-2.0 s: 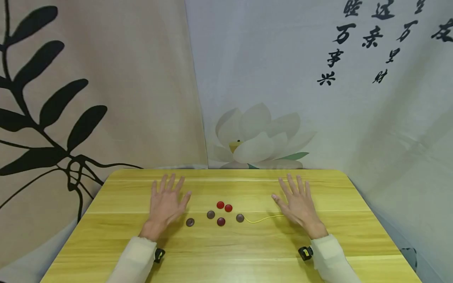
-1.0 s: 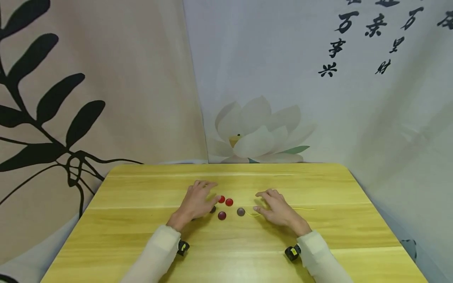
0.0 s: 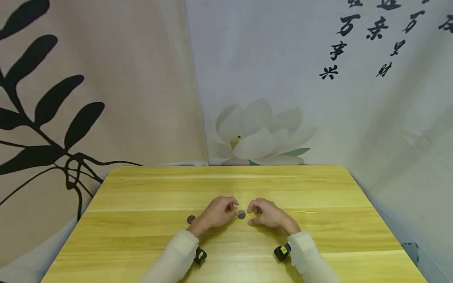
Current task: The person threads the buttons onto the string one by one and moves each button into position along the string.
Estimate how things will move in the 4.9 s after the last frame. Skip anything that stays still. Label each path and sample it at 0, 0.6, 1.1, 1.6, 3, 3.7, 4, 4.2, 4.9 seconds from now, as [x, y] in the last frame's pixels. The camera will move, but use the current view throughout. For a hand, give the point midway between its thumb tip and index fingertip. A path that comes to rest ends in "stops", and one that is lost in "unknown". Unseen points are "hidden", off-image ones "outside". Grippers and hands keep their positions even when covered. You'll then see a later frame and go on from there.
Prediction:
gray-brown button: [241, 215] [241, 215] [242, 214] [241, 215] [239, 213] [236, 209] [235, 206] [234, 204] [232, 200]
yellow string: [288, 211] [288, 211] [288, 211] [288, 211] [285, 210] [268, 206] [267, 205] stops
left hand: [234, 210] [237, 213] [238, 214] [236, 215] [233, 213] [231, 209] [229, 205] [229, 204] [226, 199]
right hand: [244, 218] [245, 217] [245, 216] [245, 214] [246, 210] [248, 201] [248, 202] [246, 201] [243, 199]

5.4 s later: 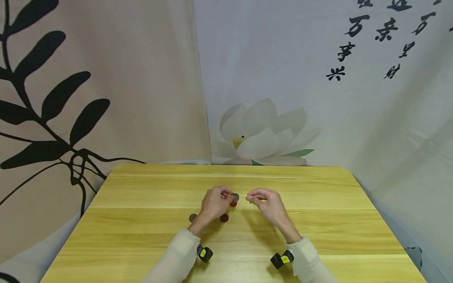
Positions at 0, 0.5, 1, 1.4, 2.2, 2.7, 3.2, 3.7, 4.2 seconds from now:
right hand: [244, 198] [243, 200] [243, 201] [241, 201] [239, 200] [237, 200] [238, 200] [238, 200] [235, 200]

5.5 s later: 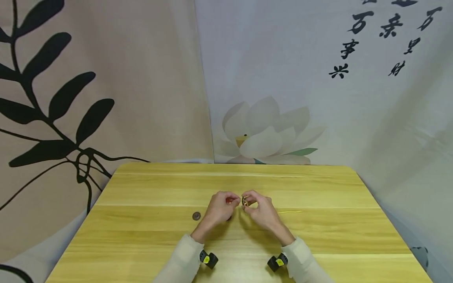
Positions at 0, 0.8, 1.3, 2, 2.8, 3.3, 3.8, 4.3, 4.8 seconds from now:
gray-brown button: [245, 201] [245, 202] [246, 201] [248, 200] [252, 199] [254, 199] [257, 198] [260, 199] [263, 200]
yellow string: [263, 209] [263, 209] [264, 209] [263, 208] [258, 204] [259, 203] [261, 202] stops
left hand: [236, 200] [236, 200] [236, 199] [234, 198] [232, 195] [231, 194] stops
right hand: [238, 203] [239, 204] [240, 203] [242, 202] [246, 200] [249, 200] [252, 200] [255, 200] [258, 201]

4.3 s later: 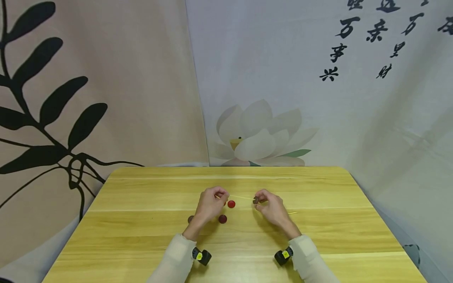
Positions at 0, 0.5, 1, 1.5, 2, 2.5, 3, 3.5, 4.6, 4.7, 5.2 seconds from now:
right hand: [251, 202] [253, 203] [255, 204] [257, 205] [257, 206] [258, 205] [257, 207] [256, 204] [240, 194] stops

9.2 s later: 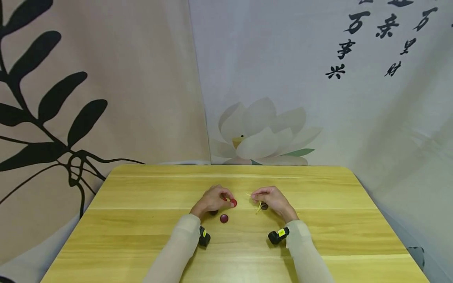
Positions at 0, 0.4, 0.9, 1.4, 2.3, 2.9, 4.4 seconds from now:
red button: [234, 203] [233, 202] [231, 201] [231, 200] [230, 194] [230, 191] [235, 191]
left hand: [229, 203] [229, 203] [228, 201] [226, 198] [224, 192] [224, 188] [229, 189]

